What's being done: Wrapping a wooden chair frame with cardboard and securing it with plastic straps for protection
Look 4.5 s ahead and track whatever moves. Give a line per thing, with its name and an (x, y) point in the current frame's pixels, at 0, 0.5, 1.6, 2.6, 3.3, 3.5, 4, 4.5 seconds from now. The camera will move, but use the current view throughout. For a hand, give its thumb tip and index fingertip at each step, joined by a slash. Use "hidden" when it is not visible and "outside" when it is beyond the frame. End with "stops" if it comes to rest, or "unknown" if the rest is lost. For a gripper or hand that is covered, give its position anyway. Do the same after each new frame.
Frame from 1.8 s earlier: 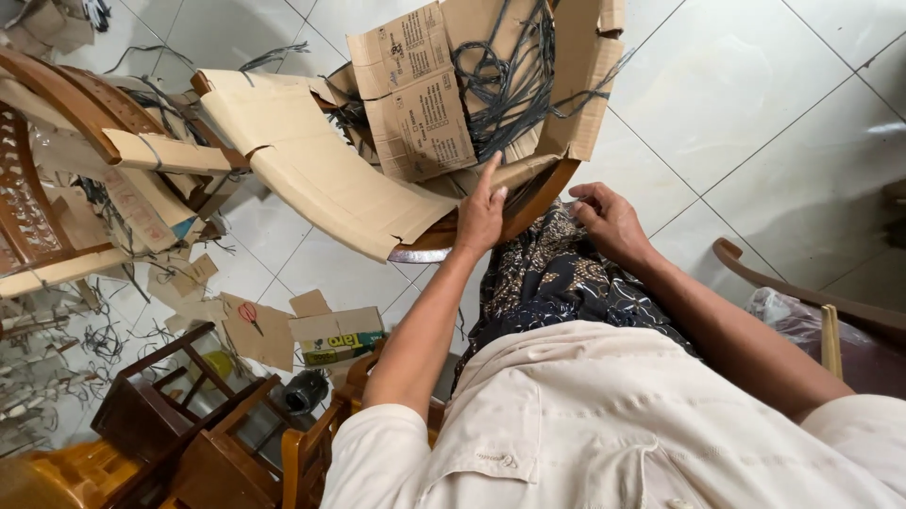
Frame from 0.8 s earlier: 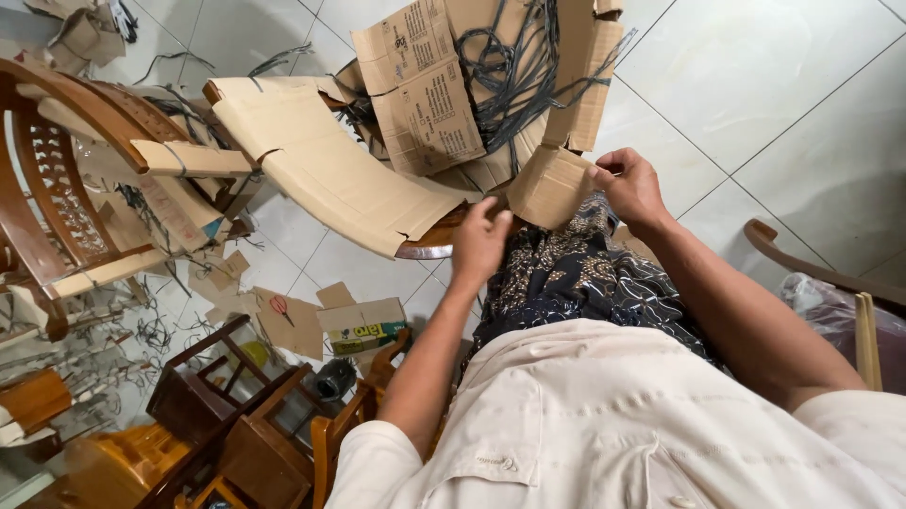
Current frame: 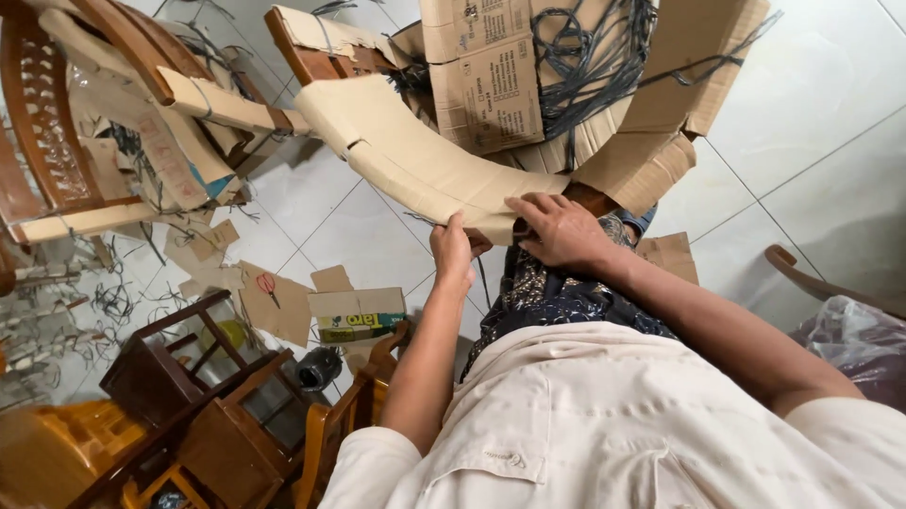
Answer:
long curved cardboard sheet: (422, 173) (455, 189) (466, 174) (459, 136) (446, 169) (450, 175) (457, 175) (470, 178)
black plastic strap: hidden hidden hidden (589, 57) (549, 80) (538, 180) (559, 209) (558, 226)
left hand: (463, 209)/(464, 216) (519, 226)/(505, 178) (507, 220)/(507, 209) (508, 205)/(509, 195) (508, 212)/(502, 208) (509, 230)/(506, 203) (544, 201)/(551, 191) (563, 177)/(548, 183)
right hand: (524, 247)/(509, 201) (581, 199)/(570, 208) (548, 227)/(554, 190) (589, 59)/(594, 62) (590, 108)/(582, 103) (567, 226)/(568, 216) (565, 245)/(566, 236) (584, 268)/(570, 274)

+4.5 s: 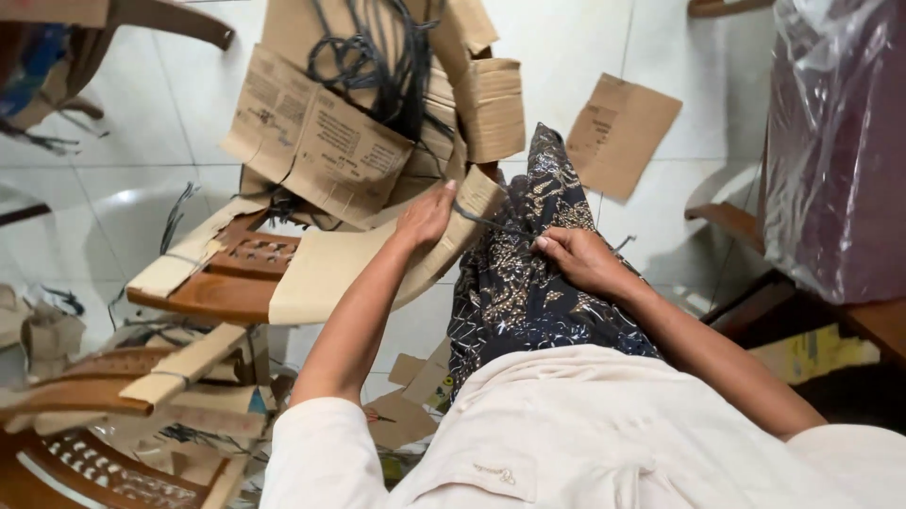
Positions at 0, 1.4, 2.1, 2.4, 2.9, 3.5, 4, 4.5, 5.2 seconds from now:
long curved cardboard sheet: (385, 266) (395, 226) (434, 244) (429, 278) (425, 327) (410, 345) (413, 353) (423, 375) (409, 397)
black plastic strap: (488, 223) (436, 260) (462, 235) (481, 220) (493, 230) (490, 232) (492, 230) (493, 223) (479, 215)
left hand: (452, 183)/(452, 189) (439, 174)/(440, 176) (452, 197)/(457, 191) (477, 228)/(453, 192) (478, 239)/(482, 232) (485, 230)/(480, 228) (491, 239)/(490, 237) (492, 228)/(489, 231) (481, 207)/(477, 220)
right hand: (538, 242)/(535, 253) (497, 211)/(494, 209) (486, 228)/(486, 245) (499, 224)/(499, 237) (522, 246)/(517, 258) (505, 256)/(504, 262) (498, 242)/(498, 244) (502, 227)/(501, 219) (489, 228)/(491, 209)

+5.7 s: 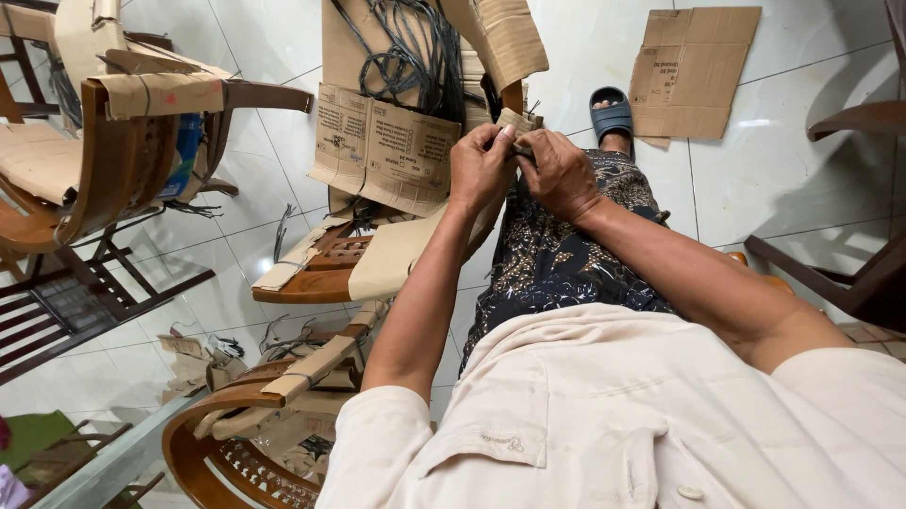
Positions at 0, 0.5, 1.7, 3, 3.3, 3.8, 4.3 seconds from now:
black plastic strap: (518, 148) (511, 160) (507, 158) (504, 154) (498, 147) (501, 145) (510, 146)
left hand: (512, 127)/(514, 141) (506, 128)/(508, 123) (489, 170)/(480, 176) (522, 162)/(523, 158) (511, 146)/(514, 142) (505, 145)/(492, 132) (516, 153)/(505, 124)
right hand: (516, 156)/(520, 142) (522, 176)/(518, 172) (534, 149)/(536, 153) (517, 147)/(511, 151) (521, 143)/(521, 155) (513, 151)/(513, 152) (522, 150)/(522, 154)

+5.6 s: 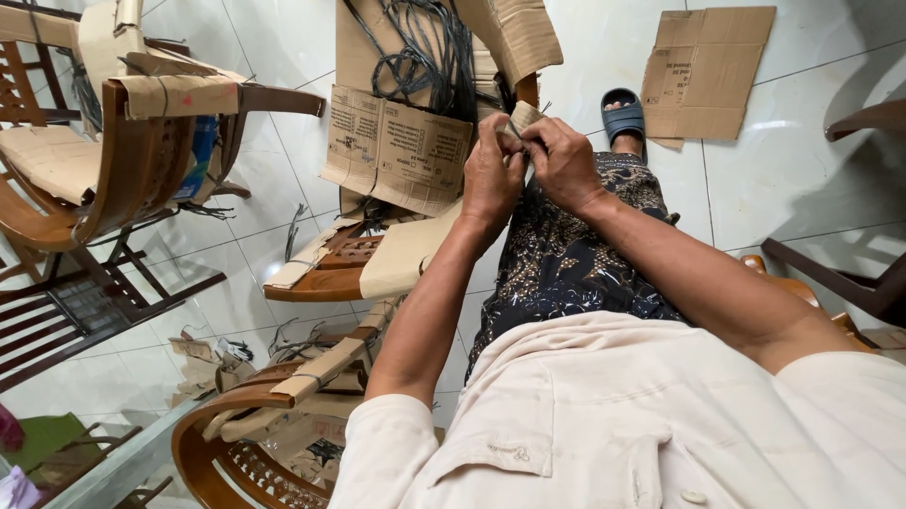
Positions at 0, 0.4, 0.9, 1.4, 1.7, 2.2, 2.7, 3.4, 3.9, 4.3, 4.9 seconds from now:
long curved cardboard sheet: (436, 238) (436, 238) (436, 238) (436, 238) (436, 238) (389, 257) (388, 272) (372, 235) (392, 207) (408, 208) (398, 246)
black plastic strap: hidden hidden hidden hidden hidden hidden hidden hidden hidden (427, 67) (290, 97)
left hand: (516, 158)/(504, 118) (514, 154)/(503, 118) (517, 157)/(505, 130) (521, 161)/(516, 151) (522, 156)/(515, 160) (496, 181)/(486, 168) (462, 263)/(446, 250) (465, 253)/(459, 234) (462, 252)/(448, 227) (468, 252)/(454, 226) (455, 243)/(462, 232)
right hand: (523, 139)/(523, 138) (527, 147)/(523, 147) (525, 157)/(526, 161) (523, 151)/(521, 155) (524, 150)/(525, 152) (560, 137)/(556, 137) (480, 244)/(447, 221) (458, 225)/(466, 210) (486, 81)/(486, 77) (431, 65)/(434, 71) (328, 108)/(313, 81)

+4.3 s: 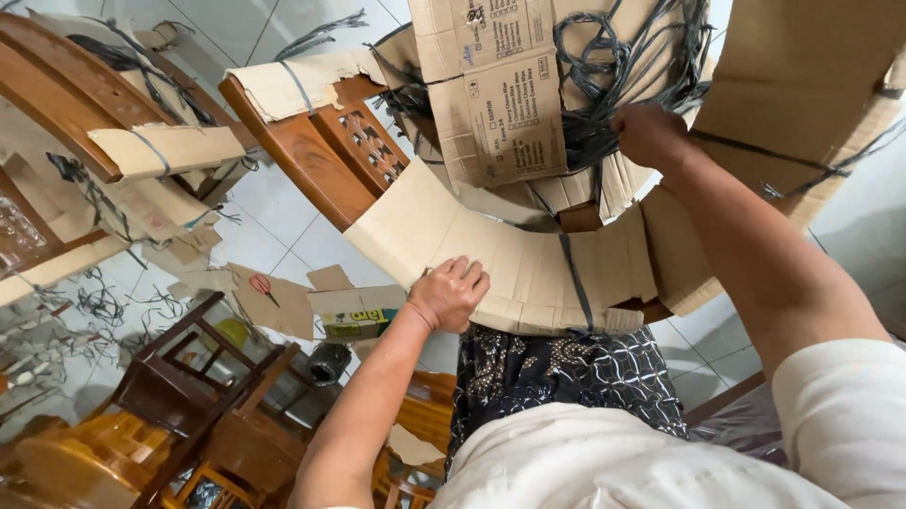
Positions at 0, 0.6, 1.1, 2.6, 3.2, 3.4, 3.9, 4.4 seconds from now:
long curved cardboard sheet: (488, 266) (467, 279) (480, 296) (453, 227) (453, 227) (460, 241) (493, 259) (485, 277)
black plastic strap: (620, 124) (619, 242) (515, 318) (449, 289) (454, 300) (469, 323) (497, 335) (529, 343)
left hand: (467, 304)/(482, 278) (469, 294)/(479, 284) (476, 322)/(508, 260) (535, 222)/(520, 218) (534, 286)/(540, 281) (488, 305)/(517, 311) (501, 320)/(517, 326) (517, 334)/(527, 331)
right hand: (626, 134)/(617, 130) (628, 317)/(651, 271) (512, 374)/(520, 350) (531, 326)/(529, 313) (490, 299)/(479, 289) (485, 327)/(474, 326) (501, 347)/(497, 339) (499, 349)/(498, 350)

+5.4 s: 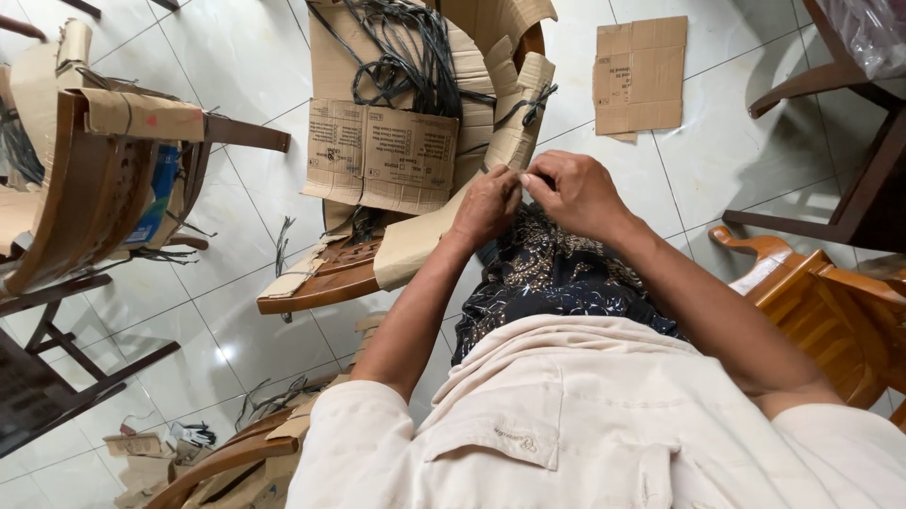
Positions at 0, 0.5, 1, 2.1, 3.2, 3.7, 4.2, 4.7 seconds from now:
black plastic strap: (520, 178) (508, 162) (520, 176) (512, 168) (505, 165) (508, 167) (504, 167) (504, 191)
left hand: (523, 185)/(525, 183) (519, 169)/(515, 188) (516, 167)/(513, 185) (513, 171)/(510, 186) (508, 154)/(510, 169) (510, 153)/(507, 160) (504, 150)/(500, 155) (498, 202)/(500, 187)
right hand: (526, 179)/(530, 187) (523, 171)/(514, 154) (536, 176)/(533, 172) (508, 180)/(526, 170) (512, 181)/(510, 171) (517, 178)/(511, 170) (513, 180)/(510, 178) (514, 199)/(507, 200)

